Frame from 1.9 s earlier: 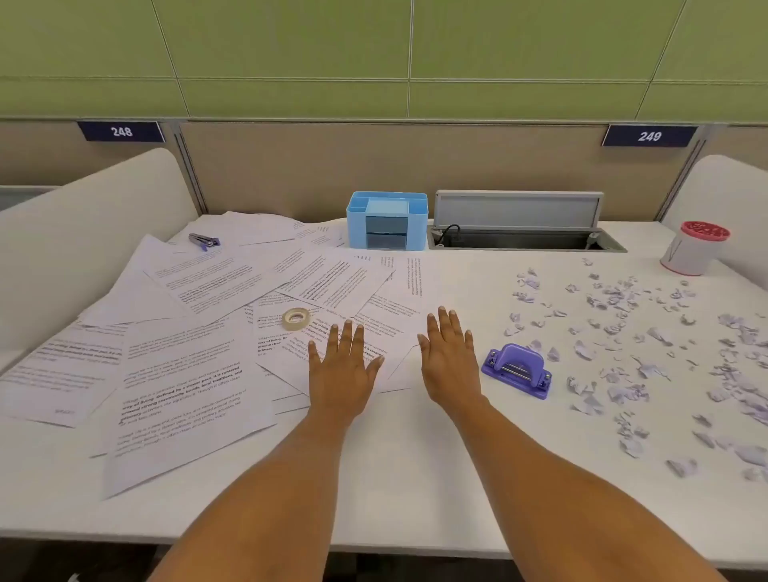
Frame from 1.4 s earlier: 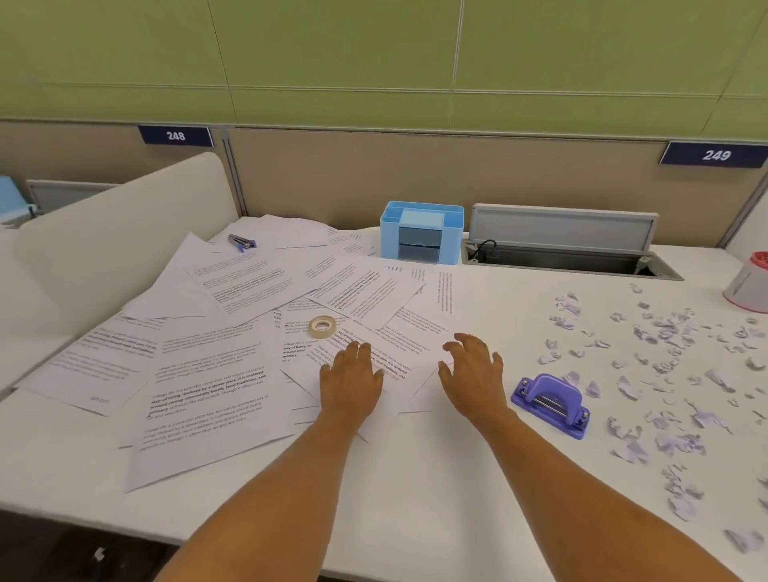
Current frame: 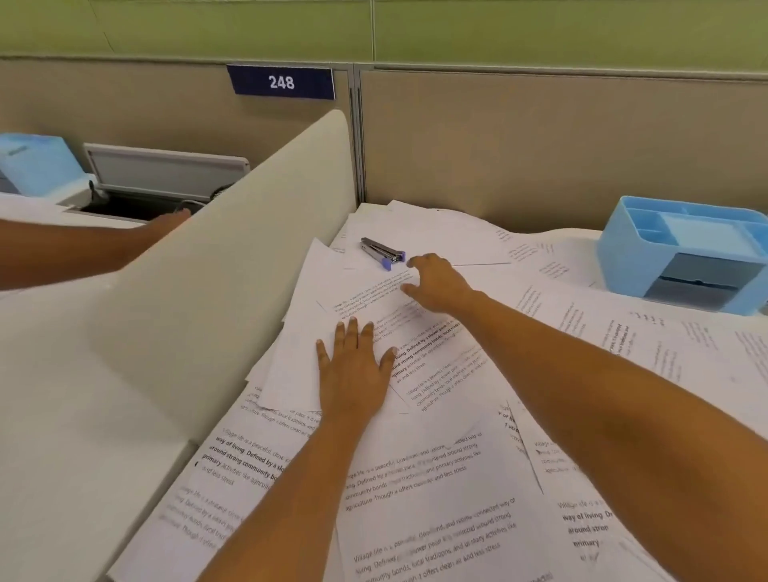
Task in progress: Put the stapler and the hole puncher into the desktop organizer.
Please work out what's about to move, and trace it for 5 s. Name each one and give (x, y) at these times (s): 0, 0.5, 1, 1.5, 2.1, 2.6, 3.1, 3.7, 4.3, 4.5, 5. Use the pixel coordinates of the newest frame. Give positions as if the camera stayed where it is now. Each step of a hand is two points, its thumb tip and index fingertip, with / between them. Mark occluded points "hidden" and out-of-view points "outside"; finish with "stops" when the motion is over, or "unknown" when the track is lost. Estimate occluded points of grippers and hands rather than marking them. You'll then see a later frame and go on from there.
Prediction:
small blue and silver stapler: (383, 252) (373, 248) (380, 256) (525, 256) (696, 221) (655, 236) (663, 237) stops
left hand: (391, 343)/(366, 316) (389, 343)/(366, 315) (389, 344)/(368, 317) (415, 334)/(395, 315) (548, 364)/(520, 335) (547, 365)/(519, 335) (560, 368)/(529, 341) outside outside outside outside
right hand: (400, 283)/(409, 260) (377, 270)/(383, 249) (381, 259)/(386, 242) (533, 236)/(533, 228) (724, 198)/(724, 197) (655, 238)/(663, 222) (661, 309)/(664, 285) outside outside outside outside

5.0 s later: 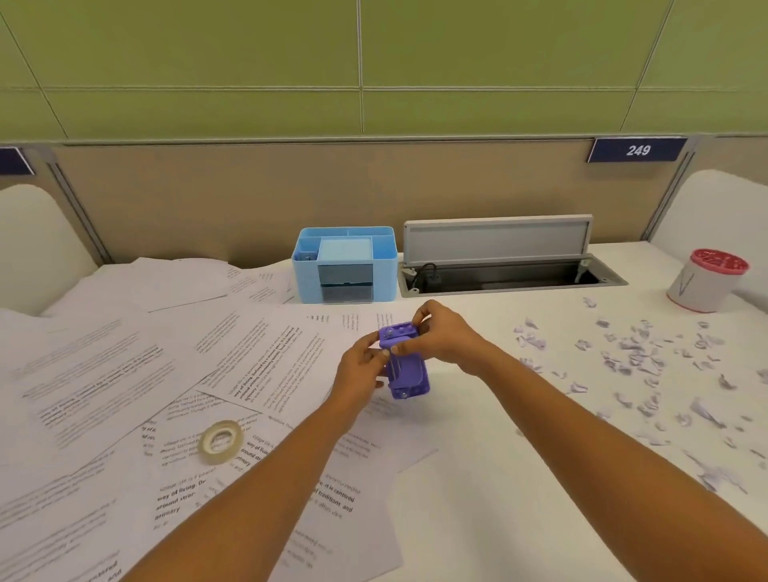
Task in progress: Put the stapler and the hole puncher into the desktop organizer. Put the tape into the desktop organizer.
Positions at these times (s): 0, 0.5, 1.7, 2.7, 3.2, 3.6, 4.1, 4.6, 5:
purple hole puncher: (404, 360) (393, 220) (383, 253) stops
roll of clear tape: (221, 440) (221, 440) (221, 440) (221, 440) (221, 440) (222, 441) (317, 317) (344, 244) (346, 247)
left hand: (386, 345)/(380, 330) (328, 330)/(317, 313) (326, 333)/(317, 316) (310, 344)/(307, 331) (200, 395)/(205, 367) (186, 413)/(190, 387) (265, 364)/(259, 349) (293, 339)/(286, 325) (290, 339)/(286, 324)
right hand: (389, 346)/(408, 322) (381, 206)/(404, 197) (373, 243)/(384, 244) (361, 298)/(373, 284) (237, 427)/(249, 402) (208, 455)/(222, 412) (300, 332)/(314, 299) (328, 244)/(356, 231) (367, 229)/(359, 230)

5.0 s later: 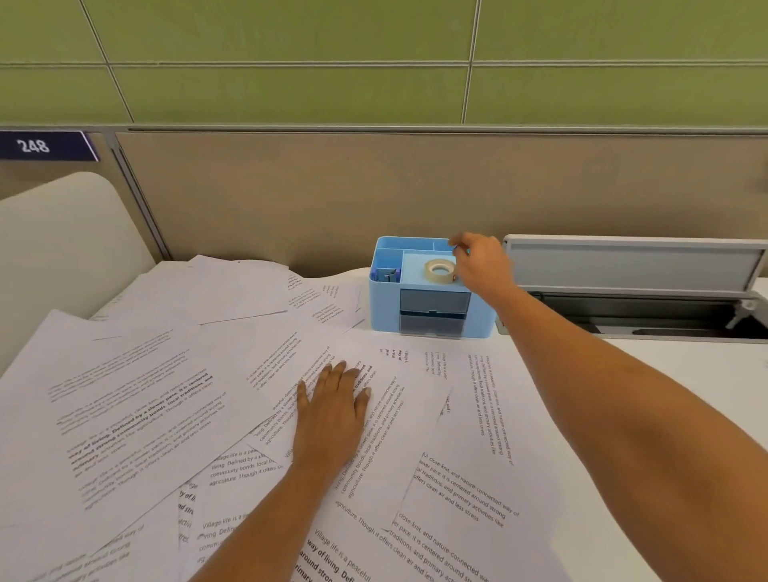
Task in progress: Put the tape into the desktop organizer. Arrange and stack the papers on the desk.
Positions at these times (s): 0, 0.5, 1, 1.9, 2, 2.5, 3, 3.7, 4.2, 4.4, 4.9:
printed paper sheet: (134, 414) (134, 414) (134, 414) (134, 414) (134, 414) (134, 414) (134, 414) (127, 407) (149, 408) (144, 433) (145, 461)
printed paper sheet: (354, 408) (354, 408) (354, 408) (354, 408) (354, 408) (354, 408) (354, 408) (316, 412) (314, 416) (291, 423) (319, 450)
left hand: (362, 383)/(355, 359) (358, 383)/(354, 358) (357, 385)/(354, 359) (320, 549)/(290, 488) (301, 570)/(263, 508) outside/(245, 570) outside/(138, 529) (112, 512)/(119, 495) (90, 491)/(125, 480) (88, 539)/(121, 530) (73, 486)/(16, 522)
right hand: (465, 245)/(452, 244) (437, 264)/(439, 259) (489, 233)/(481, 251) outside/(370, 526) outside/(370, 529) outside/(371, 537) (342, 546)/(355, 503) (350, 488)/(348, 494) (338, 481)/(338, 493) (312, 488)/(324, 481) (345, 469)/(378, 425)

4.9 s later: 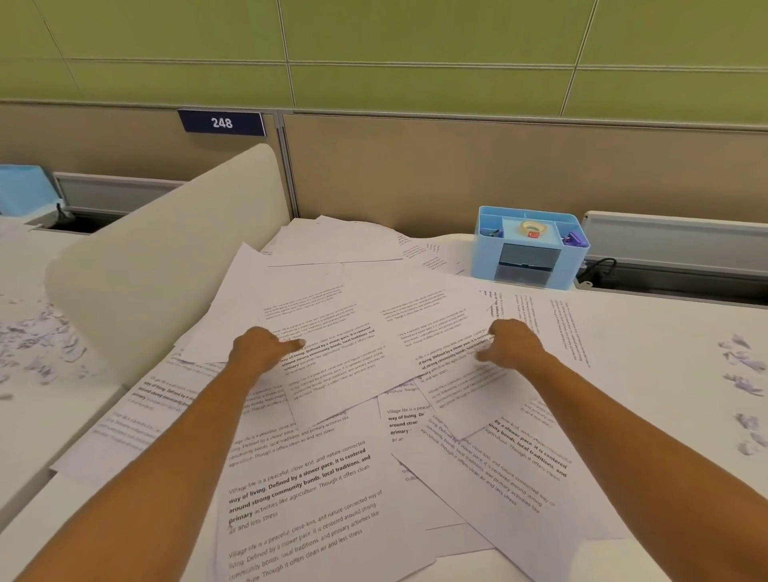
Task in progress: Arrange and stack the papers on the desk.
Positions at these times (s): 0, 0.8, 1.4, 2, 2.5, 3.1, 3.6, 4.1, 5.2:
printed paper sheet: (326, 342) (332, 340) (330, 340) (338, 328) (315, 309) hidden hidden hidden hidden
printed paper sheet: (444, 348) (450, 353) (449, 345) (453, 258) (409, 304) hidden hidden hidden hidden
printed paper sheet: (504, 462) (504, 462) (504, 462) (504, 462) (504, 462) (504, 462) (504, 462) (504, 462) (513, 440)
stack of printed papers: hidden hidden hidden hidden hidden (365, 313) (353, 312) (345, 316) (349, 357)
left hand: (306, 339)/(278, 354) (334, 360)/(279, 341) (328, 365)/(269, 348) (308, 344)/(270, 305) (307, 336)/(283, 291) (309, 360)/(312, 325) (313, 367)/(311, 356) (309, 369)/(312, 354) (329, 388)/(320, 383)
right hand: (472, 355)/(491, 333) (472, 369)/(505, 332) (492, 327)/(496, 307) (516, 270)/(520, 262) (462, 338)/(467, 328) (410, 363)/(414, 337) (391, 391)/(401, 368) (390, 394)/(395, 378) (524, 450)/(593, 436)

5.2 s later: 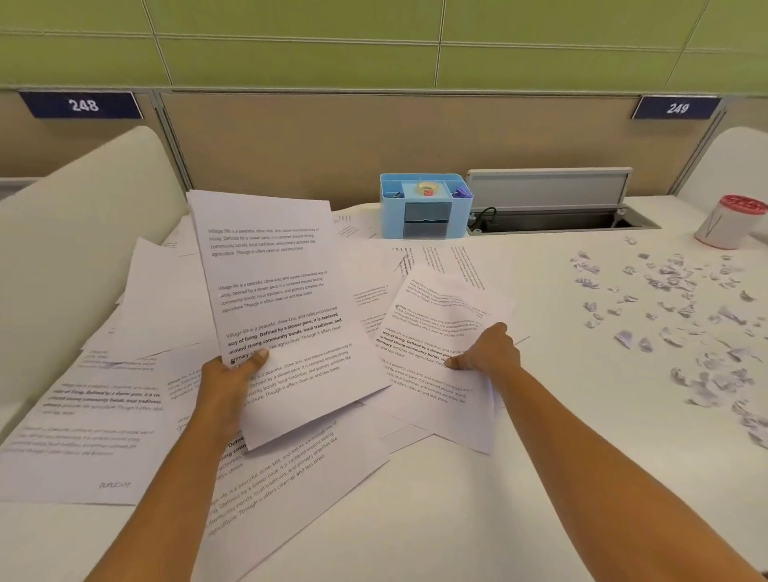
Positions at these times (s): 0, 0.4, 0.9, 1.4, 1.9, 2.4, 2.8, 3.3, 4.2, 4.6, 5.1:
printed paper sheet: (434, 354) (421, 339) (386, 371) (386, 364) (394, 356) (433, 241) (378, 272) hidden hidden hidden hidden
stack of printed papers: (283, 314) (249, 317) (239, 324) (254, 328) (252, 330) (282, 313) (264, 305) (366, 325) (391, 243) (395, 257) (409, 263)
left hand: (269, 344)/(259, 344) (240, 347)/(225, 346) (232, 358)/(219, 356) (242, 363)/(235, 359) (243, 362)/(235, 353) (263, 346)/(260, 341) (264, 321)/(286, 322) (325, 333)/(332, 323) (361, 266)/(353, 243) (367, 300)/(355, 277) (272, 359)/(261, 335)
right hand: (445, 362)/(493, 340) (440, 339)/(464, 298) (398, 346)/(430, 309) (395, 351)/(424, 331) (423, 325)/(424, 305) (485, 222)/(486, 212) (432, 262)/(434, 252) (404, 319)/(397, 307) (428, 272)/(425, 249) (421, 299)/(420, 269) (427, 302)/(429, 291)

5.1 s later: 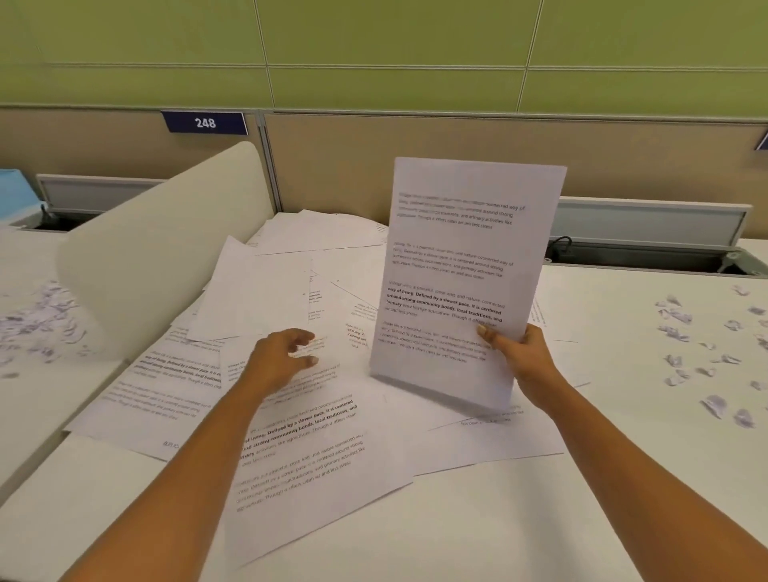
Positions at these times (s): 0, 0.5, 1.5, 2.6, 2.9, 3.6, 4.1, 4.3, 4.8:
printed paper sheet: (314, 438) (299, 431) (302, 403) hidden hidden hidden hidden hidden hidden
stack of printed papers: (462, 286) (456, 293) (458, 299) (415, 312) (412, 308) (413, 276) (426, 285) (438, 289) (431, 288)
left hand: (319, 360)/(313, 335) (338, 367)/(328, 313) (340, 363)/(352, 346) (353, 322)/(354, 319) (365, 341)/(365, 312) (375, 331)/(368, 302) (361, 337)/(362, 324) (310, 328)/(309, 315) (319, 336)/(303, 314)
right hand: (477, 327)/(479, 316) (472, 335)/(473, 325) (477, 329)/(481, 315) (466, 306)/(453, 309) (450, 336)/(443, 318) (432, 324)/(436, 300) (435, 322)/(442, 312) (450, 324)/(455, 314) (442, 322)/(446, 313)

